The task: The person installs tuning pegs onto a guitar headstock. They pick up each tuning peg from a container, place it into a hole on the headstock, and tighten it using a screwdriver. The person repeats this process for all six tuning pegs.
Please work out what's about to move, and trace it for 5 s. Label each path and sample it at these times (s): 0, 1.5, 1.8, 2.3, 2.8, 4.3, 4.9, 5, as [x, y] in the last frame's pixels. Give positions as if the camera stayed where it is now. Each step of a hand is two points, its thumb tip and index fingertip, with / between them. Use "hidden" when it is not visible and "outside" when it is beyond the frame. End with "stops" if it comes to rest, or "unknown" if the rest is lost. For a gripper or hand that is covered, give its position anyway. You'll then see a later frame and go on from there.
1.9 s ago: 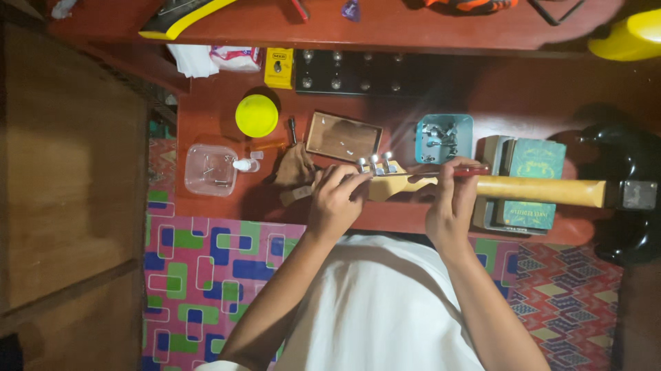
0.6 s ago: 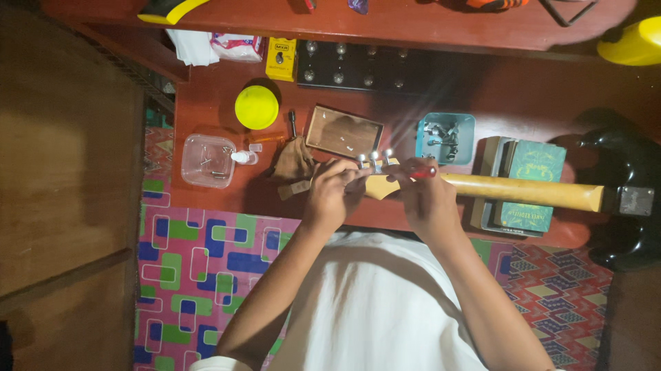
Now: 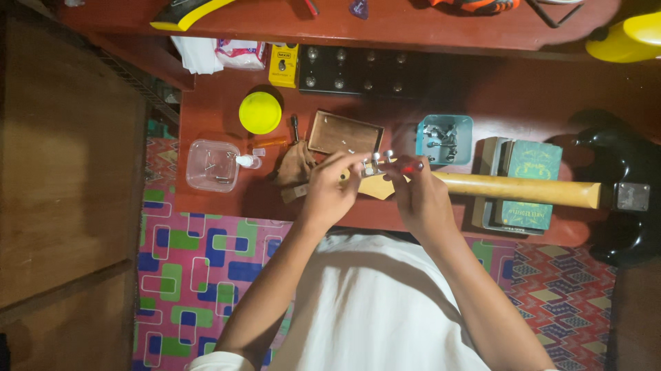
red-handled screwdriver: [405, 170] [395, 160] [396, 171] [403, 161] [410, 162] [392, 169] [404, 164] [407, 164]
left hand: [358, 168]/[374, 157] [402, 166]/[409, 149] [408, 172]/[410, 160] [411, 167]/[419, 144] [431, 171]/[430, 150] [394, 176]/[401, 160] [409, 171]/[420, 152] [402, 169]/[416, 155]
right hand: [392, 169]/[397, 172] [400, 171]/[404, 165] [389, 178]/[397, 168] [404, 169]/[405, 169] [400, 170]/[412, 160] [391, 175]/[392, 178] [395, 177]/[408, 167] [400, 172]/[410, 172]

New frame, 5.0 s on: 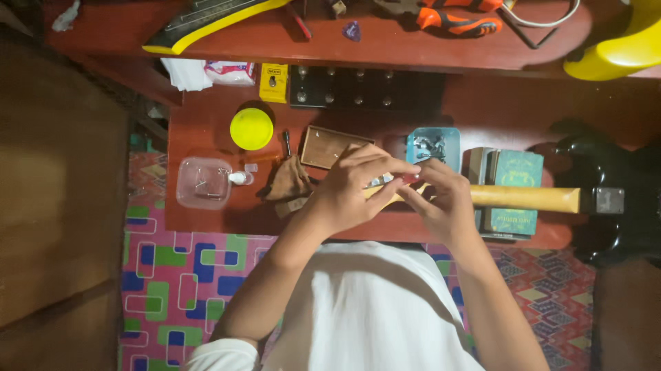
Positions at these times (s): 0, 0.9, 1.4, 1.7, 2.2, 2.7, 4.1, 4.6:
red-handled screwdriver: [406, 178] [407, 183] [410, 224] [402, 251] [348, 201] [306, 189] [324, 180] [332, 203]
chrome tuning peg: hidden hidden hidden hidden [412, 175] [356, 179] [352, 182] [349, 183]
left hand: [403, 184]/[416, 171] [425, 183]/[428, 164] [420, 224]/[428, 202] [421, 249]/[415, 242] [383, 188]/[373, 160] [350, 186]/[351, 177] [343, 184]/[338, 178] [345, 195]/[350, 184]
right hand: [398, 186]/[408, 186] [404, 182]/[415, 183] [439, 154]/[438, 159] [419, 144]/[420, 156] [423, 166]/[414, 163] [367, 174]/[359, 174] [353, 200]/[356, 191] [394, 206]/[391, 191]

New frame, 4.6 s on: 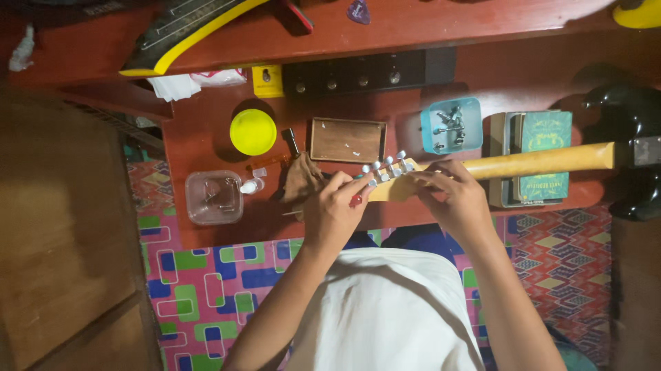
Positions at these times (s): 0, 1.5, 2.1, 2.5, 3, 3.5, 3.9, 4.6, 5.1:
red-handled screwdriver: [355, 201] [441, 231] [365, 221] [359, 208] [357, 206] [355, 204] [357, 202] [354, 203] [370, 247]
left hand: [368, 190]/[371, 178] [446, 223]/[441, 223] [368, 207]/[370, 201] [365, 192]/[375, 182] [360, 197]/[367, 188] [361, 196]/[366, 186] [362, 195]/[370, 184] [364, 195]/[369, 182] [386, 228]/[397, 215]
right hand: [418, 192]/[414, 177] [437, 125]/[440, 135] [433, 171]/[431, 161] [384, 188]/[381, 184] [380, 194]/[383, 186] [381, 190]/[388, 189] [379, 191]/[386, 192] [379, 196]/[379, 189] [384, 266]/[376, 240]

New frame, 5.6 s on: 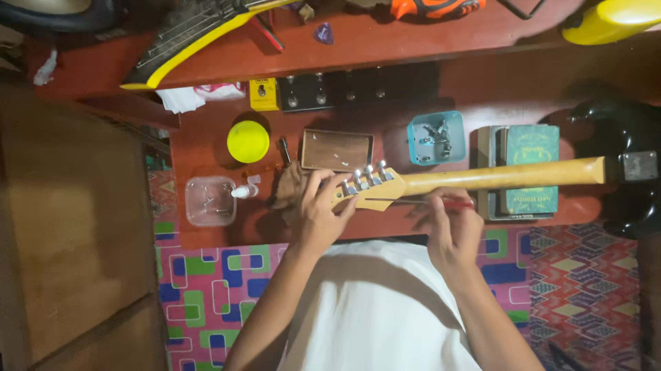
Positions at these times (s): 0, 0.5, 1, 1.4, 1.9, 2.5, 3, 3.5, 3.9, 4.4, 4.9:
red-handled screwdriver: [444, 204] [424, 187] [421, 192] [405, 192] [395, 191] [381, 191] [381, 187] [384, 185] [374, 183] [382, 190] [380, 182]
left hand: [355, 198]/[348, 177] [355, 198]/[352, 178] [354, 194]/[352, 174] [353, 198]/[348, 174] [387, 197]/[390, 187] [396, 201]/[393, 182] [394, 194]/[397, 181] [390, 194]/[394, 182] [383, 194]/[385, 177] [388, 197]/[393, 183] [386, 194]/[390, 175]
right hand: [428, 196]/[410, 214] [415, 181]/[402, 185] [410, 188]/[402, 189] [395, 193]/[398, 192] [383, 202]/[377, 189] [364, 196]/[389, 183] [372, 197]/[382, 182] [377, 192]/[380, 182] [375, 193]/[374, 183] [380, 203]/[386, 182] [375, 204]/[385, 174]

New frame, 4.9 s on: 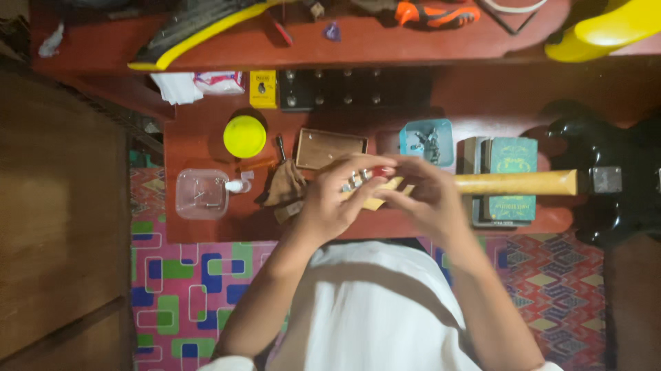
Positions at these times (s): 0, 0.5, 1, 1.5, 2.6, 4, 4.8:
red-handled screwdriver: [381, 171] [320, 166] [320, 169] [339, 195] [300, 180] [369, 222] [428, 225]
chrome tuning peg: hidden hidden hidden [413, 172] [333, 179] [330, 187] [330, 187]
left hand: [388, 180]/[393, 162] [342, 167]/[340, 165] [341, 168]/[342, 166] [365, 176]/[369, 160] [326, 177]/[323, 174] [374, 213]/[376, 209] [432, 220]/[431, 218]
right hand: [373, 194]/[385, 166] [437, 149]/[436, 154] [435, 145]/[442, 147] [424, 171]/[415, 167] [337, 197]/[337, 190] [436, 147]/[429, 146] [434, 160]/[439, 159]

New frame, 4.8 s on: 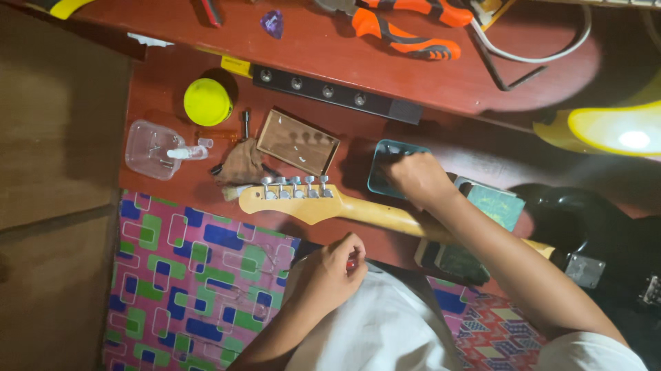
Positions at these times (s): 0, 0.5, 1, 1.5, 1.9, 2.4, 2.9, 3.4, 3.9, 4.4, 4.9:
red-handled screwdriver: [351, 265] [355, 265] [346, 266] [317, 269] [304, 270] [272, 263] [229, 242] [230, 214] [231, 211] [234, 210] [226, 213]
left hand: [358, 261]/[357, 259] [361, 264]/[361, 259] [355, 263]/[353, 262] [327, 263]/[326, 262] [318, 260]/[317, 259] [310, 254]/[311, 249] [259, 242]/[264, 235] [247, 201]/[254, 192] stops
right hand: [404, 187]/[407, 190] [396, 182]/[383, 185] [395, 177]/[400, 182] [383, 183]/[388, 181] [385, 182]/[387, 175] [325, 250]/[327, 236] [261, 248]/[263, 236] [283, 216]/[280, 202] [277, 211]/[277, 201] [278, 210]/[278, 205] [280, 211]/[275, 201]

